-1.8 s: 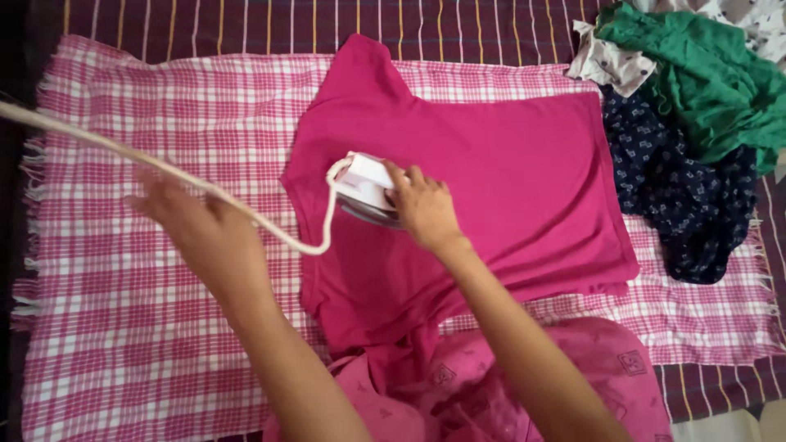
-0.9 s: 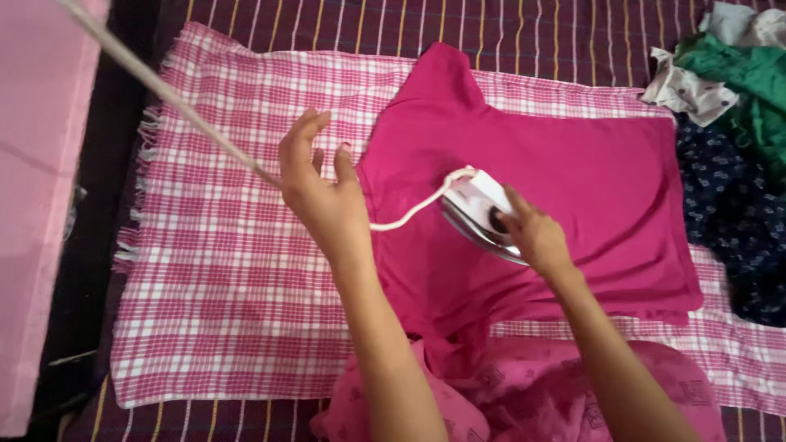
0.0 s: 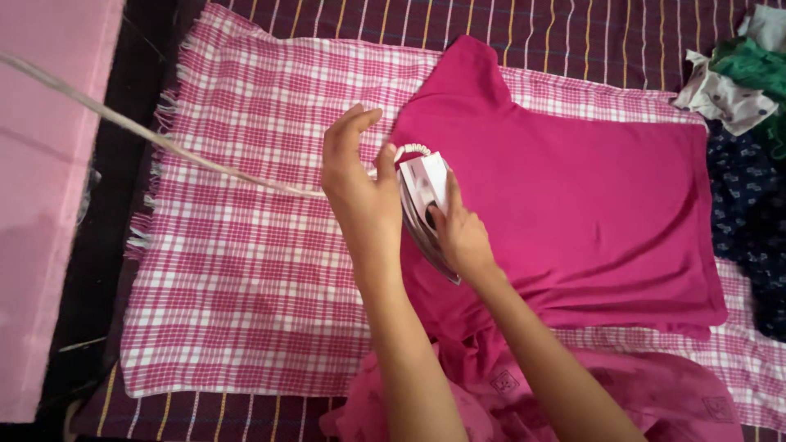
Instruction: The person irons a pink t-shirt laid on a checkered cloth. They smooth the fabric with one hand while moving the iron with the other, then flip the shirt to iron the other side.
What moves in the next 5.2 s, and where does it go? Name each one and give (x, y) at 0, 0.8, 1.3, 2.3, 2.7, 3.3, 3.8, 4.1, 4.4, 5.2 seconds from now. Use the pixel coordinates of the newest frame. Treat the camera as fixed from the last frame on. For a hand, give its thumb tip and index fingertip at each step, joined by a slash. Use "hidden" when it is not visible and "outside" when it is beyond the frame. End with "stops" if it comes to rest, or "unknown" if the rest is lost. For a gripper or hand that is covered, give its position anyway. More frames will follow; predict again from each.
white electric iron: (430, 212) (411, 152) (434, 203) (449, 228) (460, 162) (460, 221) (416, 173) (421, 172) stops
left hand: (393, 144)/(377, 115) (390, 144)/(376, 113) (397, 145)/(387, 113) (399, 146)/(386, 116) (399, 147)/(389, 115) (398, 144)/(387, 115) (402, 149)/(392, 119) (409, 152)/(401, 122) (425, 170)/(417, 139) (416, 202)/(411, 167)
right hand: (432, 210)/(457, 171) (418, 151)/(421, 104) (437, 203)/(440, 161) (460, 233)/(470, 190) (471, 162)/(479, 115) (470, 222)/(482, 178) (413, 177)/(433, 134) (472, 204)/(487, 170) (639, 244)/(658, 225) (706, 288)/(719, 283)

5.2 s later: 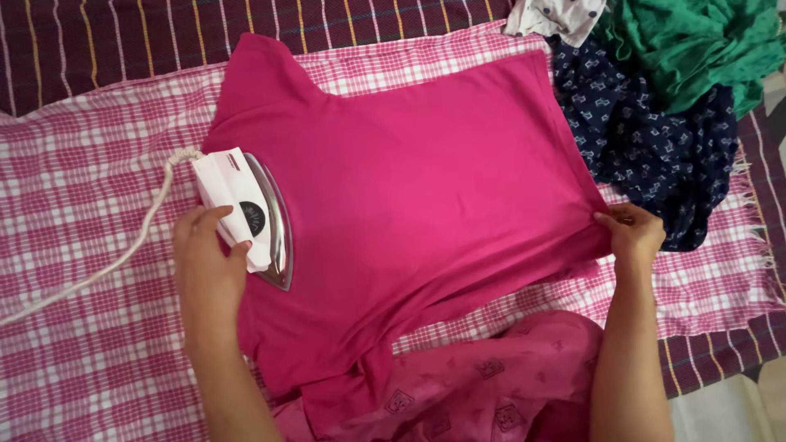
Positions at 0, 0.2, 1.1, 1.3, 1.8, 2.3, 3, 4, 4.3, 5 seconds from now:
white electric iron: (247, 215) (245, 213) (247, 214) (272, 210) (336, 207) (363, 215) (488, 179) (524, 154) (518, 120) (524, 183)
left hand: (248, 245)/(226, 209) (253, 246)/(235, 209) (255, 232)/(220, 220) (292, 218)/(251, 209) (342, 219)/(332, 200) (268, 196)/(258, 174) (360, 197)/(368, 181) (341, 245)/(312, 216) (341, 239)/(312, 205) (339, 239)/(308, 206)
right hand: (598, 218)/(610, 210) (590, 220)/(600, 209) (571, 187)/(577, 179) (488, 194)/(489, 180) (379, 201)/(381, 186) (371, 210)/(384, 184) (502, 169)/(515, 159) (545, 139)/(557, 134) (537, 103)/(551, 97) (545, 166)/(558, 163)

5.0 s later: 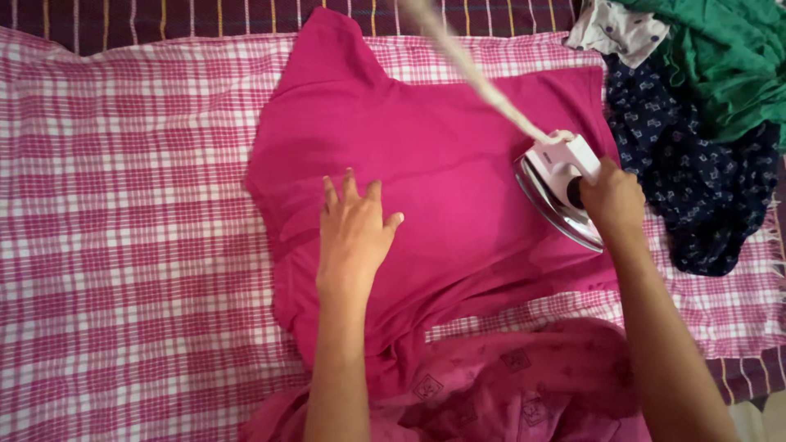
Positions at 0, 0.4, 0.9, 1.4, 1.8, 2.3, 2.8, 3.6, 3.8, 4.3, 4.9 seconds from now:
white electric iron: (564, 188) (560, 124) (559, 144) (472, 202) (430, 174) (411, 210) (364, 207) (306, 224) (307, 232) (286, 178) (321, 256)
left hand: (400, 216)/(371, 180) (401, 216)/(372, 179) (398, 213)/(369, 177) (260, 210)/(231, 186) (81, 183)/(97, 137) (75, 240)/(59, 213) (31, 297)/(24, 273) (30, 283)/(34, 252) (31, 283)/(35, 250) (40, 278)/(35, 249) (33, 275)/(33, 243)
right hand: (588, 174)/(601, 172) (582, 112)/(595, 104) (577, 132)/(590, 124) (486, 195)/(491, 179) (440, 161)/(453, 147) (400, 201)/(426, 177) (362, 198)/(370, 178) (310, 203)/(304, 159) (307, 208)/(305, 171) (285, 153)/(277, 107) (328, 243)/(314, 203)

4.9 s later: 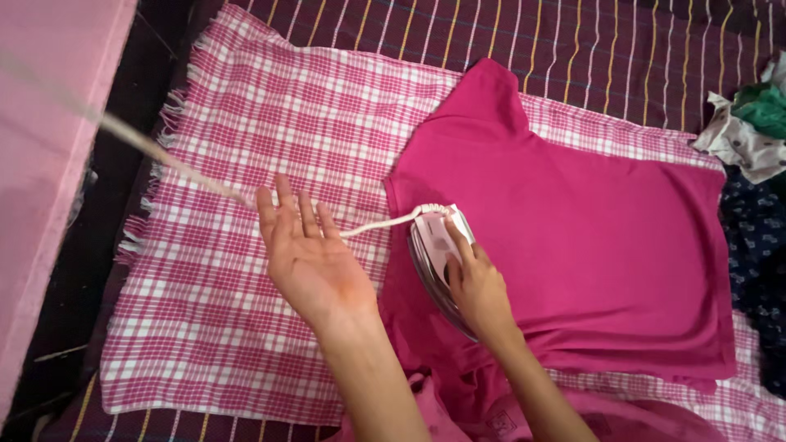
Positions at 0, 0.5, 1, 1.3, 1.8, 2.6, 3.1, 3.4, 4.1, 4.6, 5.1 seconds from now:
white electric iron: (442, 268) (427, 187) (465, 259) (497, 244) (508, 211) (533, 196) (552, 252) (570, 220) (524, 265) (483, 198) (462, 254)
left hand: (279, 213)/(260, 189) (283, 213)/(263, 187) (279, 219)/(265, 191) (282, 219)/(268, 189) (284, 216)/(264, 191) (280, 218)/(264, 190) (290, 215)/(267, 192) (294, 214)/(273, 187) (299, 211)/(276, 188) stops
right hand: (451, 257)/(449, 218) (435, 164)/(438, 126) (476, 249)/(478, 210) (512, 227)/(520, 191) (524, 190)/(536, 154) (550, 174)/(561, 136) (574, 232)/(588, 196) (596, 196)/(610, 161) (543, 245)/(555, 210) (497, 174)/(505, 135) (473, 245)/(481, 204)

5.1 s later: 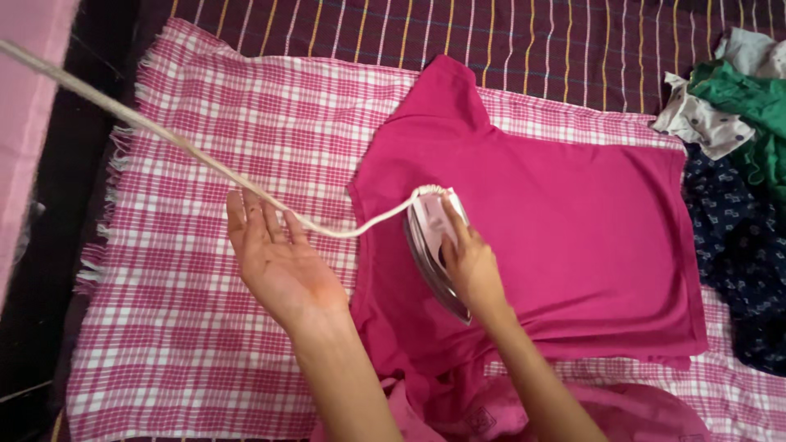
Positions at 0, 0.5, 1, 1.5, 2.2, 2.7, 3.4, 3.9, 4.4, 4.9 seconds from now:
white electric iron: (438, 249) (389, 218) (278, 194) (292, 220) stops
pink t-shirt: (522, 243) (522, 243) (522, 243) (522, 243) (529, 245) (536, 246) (572, 169) (568, 165) (612, 203) (612, 209)
left hand: (248, 215)/(233, 192) (218, 221)/(189, 207) (194, 228)/(166, 204) (312, 182)/(315, 160) (397, 230)/(363, 206) (407, 227)/(403, 226) (481, 222)/(476, 213) (493, 228)/(481, 216) (495, 224)/(493, 219) (472, 210)/(475, 204)
right hand: (444, 239)/(448, 198) (394, 203)/(421, 162) (255, 192)/(285, 139) (451, 301)/(452, 284) (655, 313)/(685, 308) (689, 286)/(679, 287) (724, 162)/(679, 172) (556, 239)/(509, 226) (706, 298)/(677, 267) (735, 331)/(715, 320)

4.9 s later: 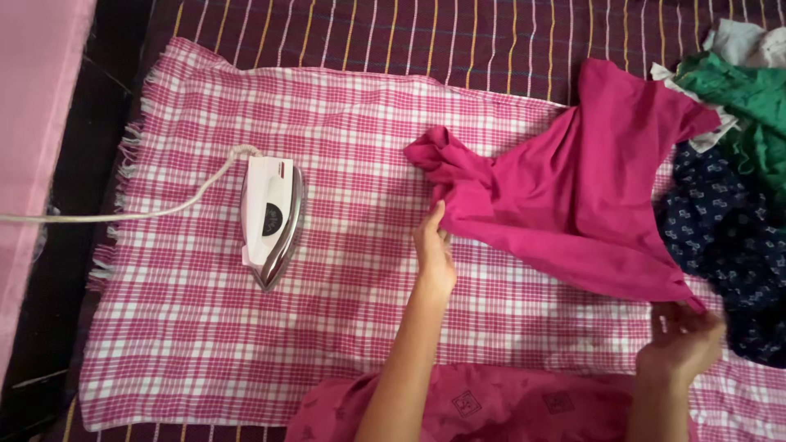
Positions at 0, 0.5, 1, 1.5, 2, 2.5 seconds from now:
pink t-shirt: (577, 196) (580, 192) (634, 20) (575, 170) (570, 160) (560, 159)
left hand: (440, 202)/(447, 198) (375, 183)/(389, 178) outside (488, 268)/(482, 267) (460, 238)/(441, 217) (404, 233)/(394, 236)
right hand: (718, 320)/(699, 309) (700, 229)/(677, 217) (724, 173)/(708, 155) (701, 249)/(697, 232) (574, 253)/(588, 232) (510, 279)/(503, 250)

